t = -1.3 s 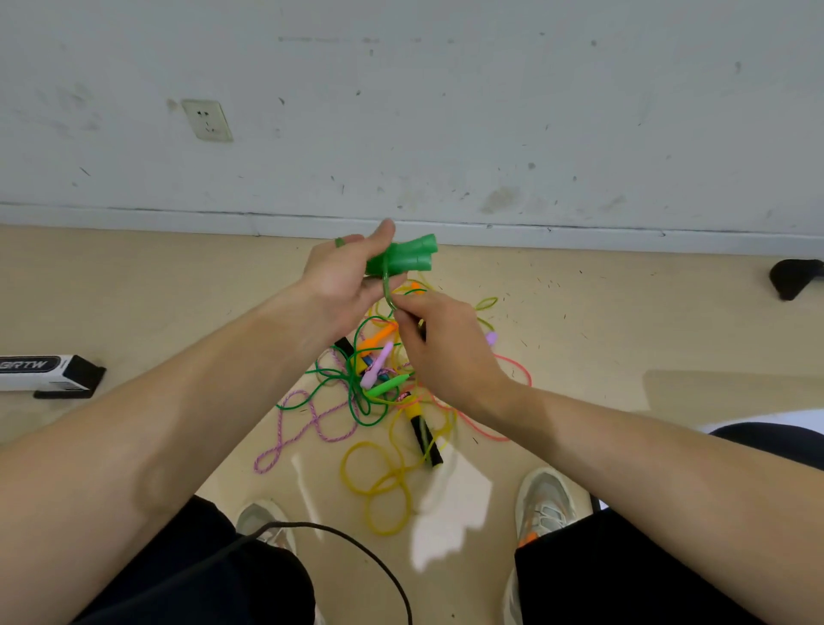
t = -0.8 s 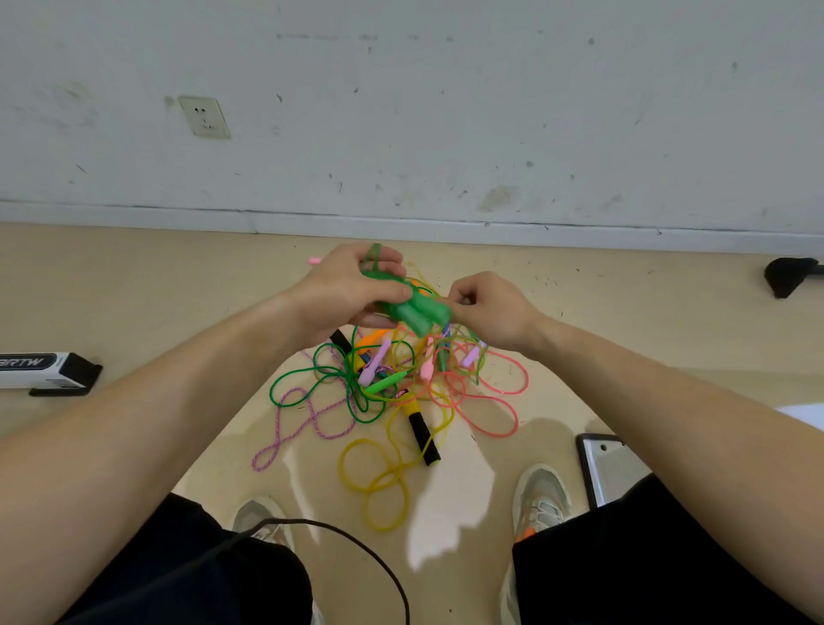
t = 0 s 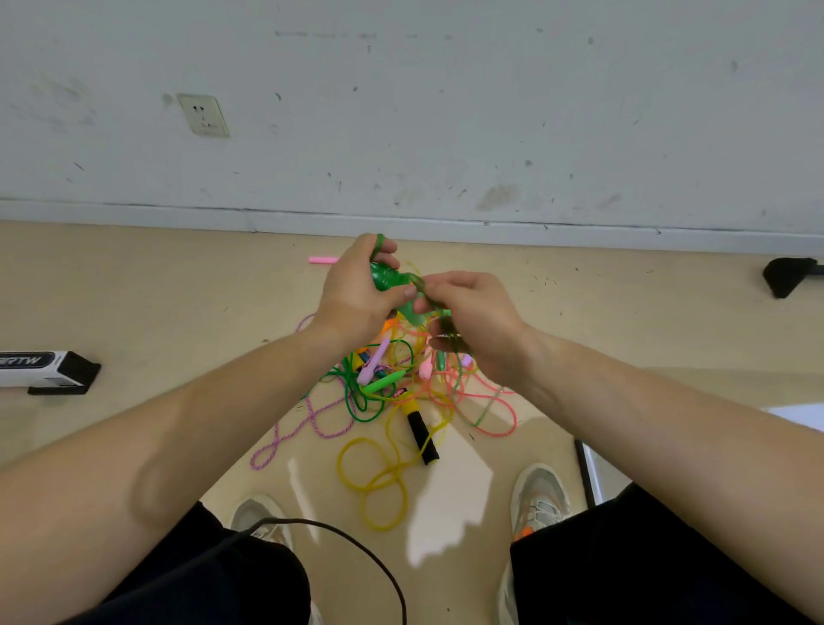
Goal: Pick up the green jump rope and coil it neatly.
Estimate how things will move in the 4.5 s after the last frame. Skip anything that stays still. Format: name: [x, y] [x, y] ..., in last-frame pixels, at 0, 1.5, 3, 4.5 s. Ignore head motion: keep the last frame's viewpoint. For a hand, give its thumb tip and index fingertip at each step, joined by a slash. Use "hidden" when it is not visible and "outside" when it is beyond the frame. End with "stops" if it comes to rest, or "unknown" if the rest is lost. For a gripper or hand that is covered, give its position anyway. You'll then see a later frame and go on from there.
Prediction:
green jump rope: [400, 286] [410, 299] [406, 280] [419, 302]
left hand: [416, 290]/[396, 255] [425, 313]/[415, 261] [409, 274]/[385, 249] [413, 308]/[408, 252]
right hand: [428, 288]/[414, 288] [433, 292]/[441, 312] [428, 294]/[433, 310] [450, 315]/[436, 315]

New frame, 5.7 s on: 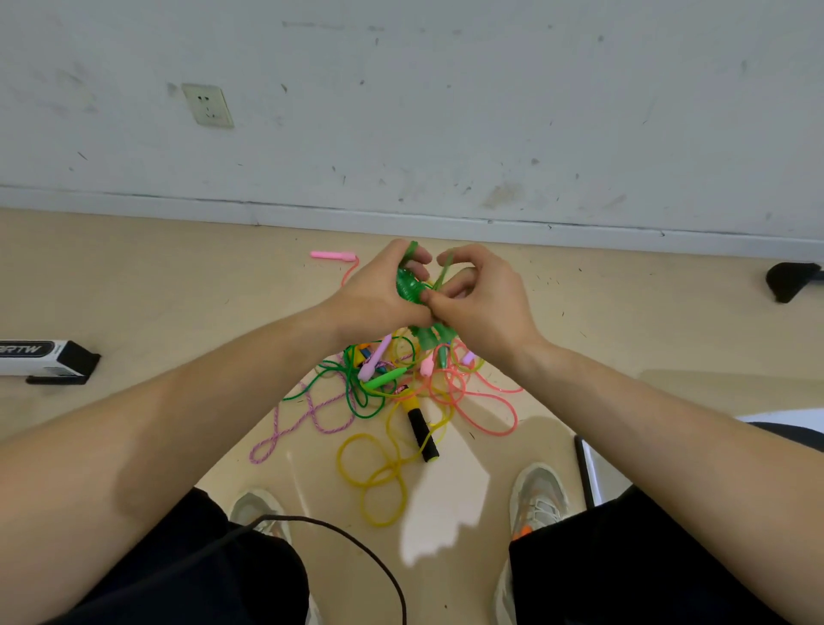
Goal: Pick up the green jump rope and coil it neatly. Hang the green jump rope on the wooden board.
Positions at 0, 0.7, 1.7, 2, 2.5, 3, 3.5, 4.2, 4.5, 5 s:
green jump rope: [415, 292] [431, 319] [436, 338] [448, 343] [427, 306] [427, 309] [423, 329] [422, 345] [419, 329] [425, 293]
left hand: [431, 319]/[431, 262] [415, 270]/[439, 278] [421, 311]/[442, 304] [431, 316]/[443, 307] [422, 266]/[434, 257] [408, 267]/[419, 253] [410, 273]/[416, 261] [414, 282]/[421, 268] [409, 259]/[412, 248] [434, 263]/[423, 235]
right hand: [428, 293]/[435, 264] [437, 279]/[445, 298] [439, 281]/[433, 300] [435, 275]/[446, 310] [454, 276]/[461, 310] [440, 280]/[418, 261] [418, 316]/[447, 324] [412, 324]/[436, 334] [410, 297]/[418, 311] [435, 247]/[444, 259]

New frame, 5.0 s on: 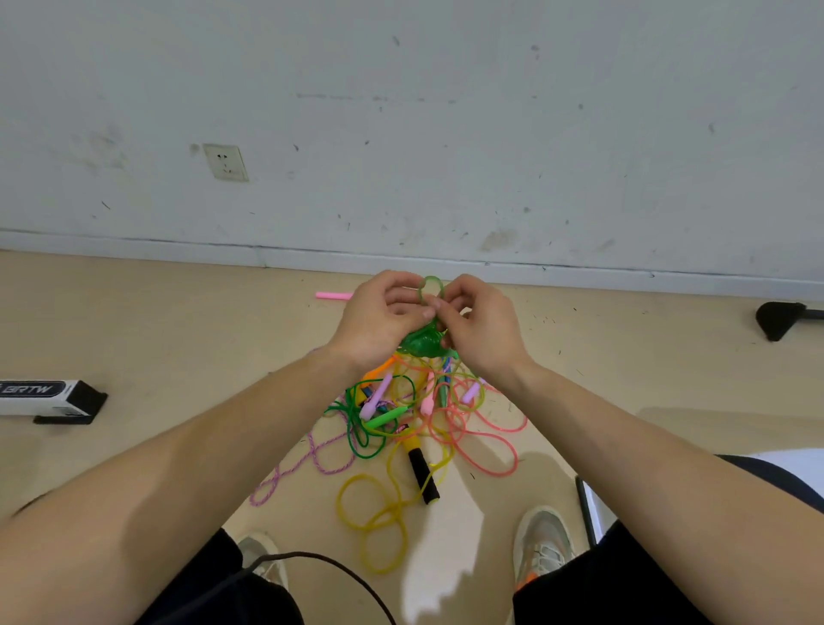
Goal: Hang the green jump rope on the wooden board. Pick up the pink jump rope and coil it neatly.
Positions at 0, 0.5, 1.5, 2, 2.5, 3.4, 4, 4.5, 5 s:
green jump rope: [424, 339] [419, 256] outside hidden outside outside outside outside hidden
left hand: [432, 312]/[422, 286] [404, 227]/[404, 223] outside unknown
right hand: [432, 297]/[441, 308] [423, 216]/[426, 224] outside unknown

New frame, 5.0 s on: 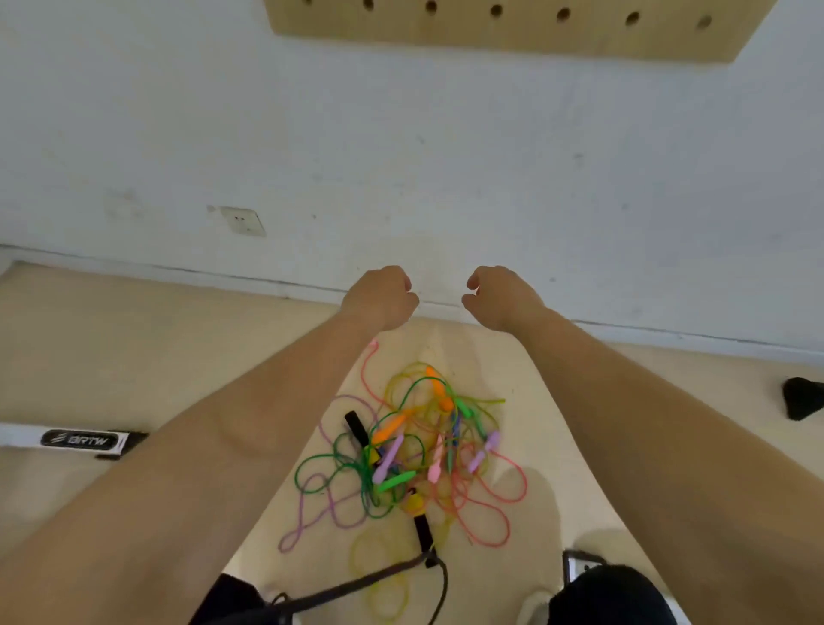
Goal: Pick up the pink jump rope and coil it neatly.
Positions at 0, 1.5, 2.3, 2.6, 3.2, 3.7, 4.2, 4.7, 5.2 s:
pink jump rope: [458, 479] [438, 468] [462, 538] [404, 568] outside [311, 522] outside [370, 602] [327, 537]
left hand: [410, 294]/[406, 284] [426, 492]/[433, 493] [445, 468]/[440, 451] [350, 451]/[341, 456] [405, 501]/[400, 519] [303, 430]/[300, 432] [414, 552]/[422, 543] [380, 493]/[376, 499] [334, 457]/[334, 462]
right hand: [469, 294]/[472, 282] [431, 476]/[439, 490] [474, 486]/[484, 505] [492, 500]/[485, 513] [480, 471]/[444, 489] [460, 553]/[457, 566] [466, 474]/[457, 481] [446, 534]/[421, 526] [458, 517]/[448, 523]

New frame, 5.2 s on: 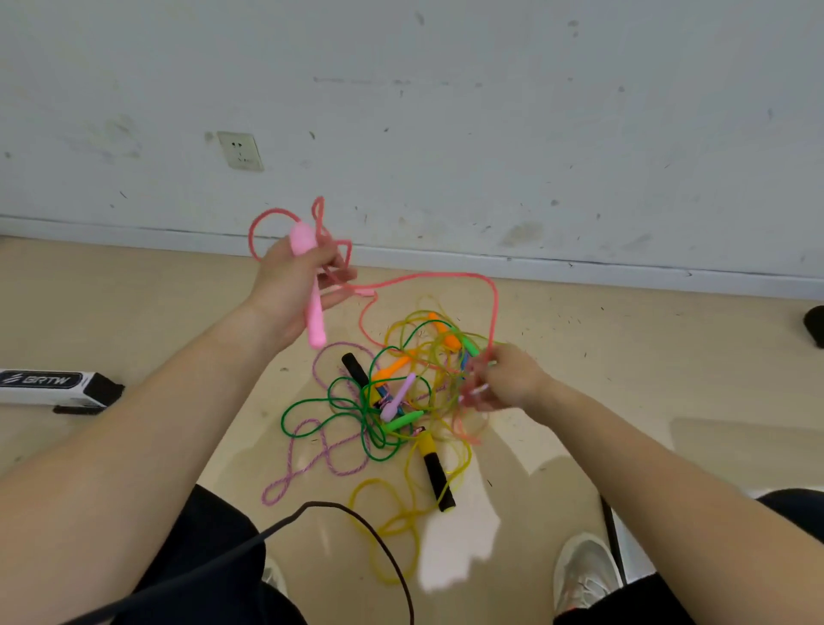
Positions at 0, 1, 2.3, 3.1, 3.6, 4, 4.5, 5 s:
pink jump rope: [328, 273] [431, 304] [392, 260] [416, 317] [407, 318] [404, 285] [383, 348] [439, 375]
left hand: [335, 248]/[335, 251] [444, 325]/[445, 303] [384, 207]/[384, 213] [424, 302]/[430, 297] [407, 273]/[410, 278] [395, 229]/[398, 233] [364, 287]/[357, 286] [420, 269]/[424, 281]
right hand: [481, 369]/[469, 378] [478, 221]/[469, 213] [417, 353]/[416, 344] [472, 212]/[462, 229] [532, 272]/[513, 275] [435, 433]/[408, 409] [435, 331]/[426, 354] [487, 247]/[468, 269]

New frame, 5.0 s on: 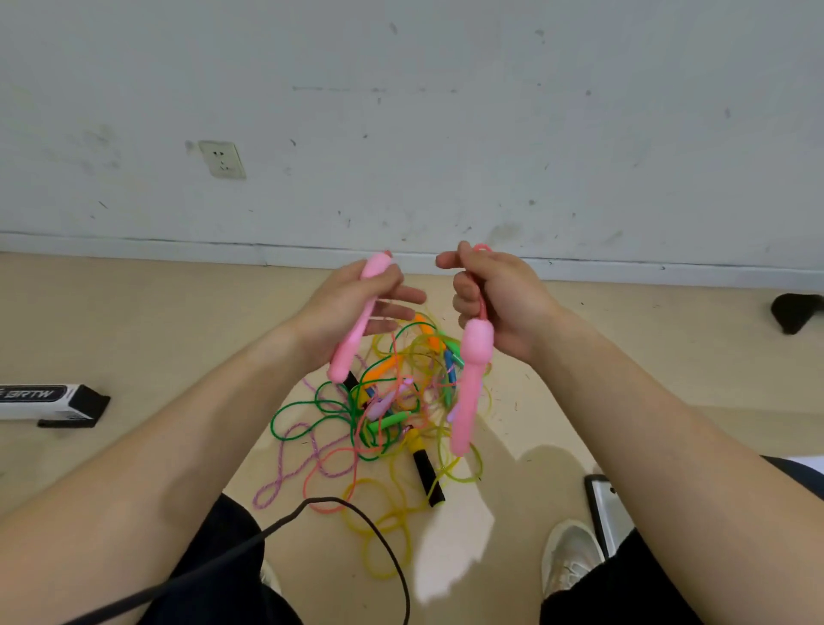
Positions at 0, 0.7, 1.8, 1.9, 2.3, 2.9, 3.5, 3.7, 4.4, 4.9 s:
pink jump rope: [418, 367] [399, 333] [389, 352] [388, 356] [375, 354] [407, 382] [414, 406] [412, 398] [368, 352] [390, 378]
left hand: [397, 267]/[402, 279] [421, 298]/[429, 311] [413, 317]/[437, 318] [413, 322]/[440, 323] [400, 334]/[420, 336] [420, 320]/[434, 347] [449, 357]/[456, 381] [432, 333]/[442, 350] [364, 283]/[381, 290] [394, 319]/[391, 298]
right hand: [459, 245]/[442, 266] [469, 264]/[463, 313] [430, 291]/[435, 306] [424, 295]/[433, 314] [441, 296]/[453, 326] [420, 331]/[435, 326] [447, 343]/[448, 322] [434, 316]/[453, 325] [395, 332]/[406, 362] [394, 345]/[399, 361]

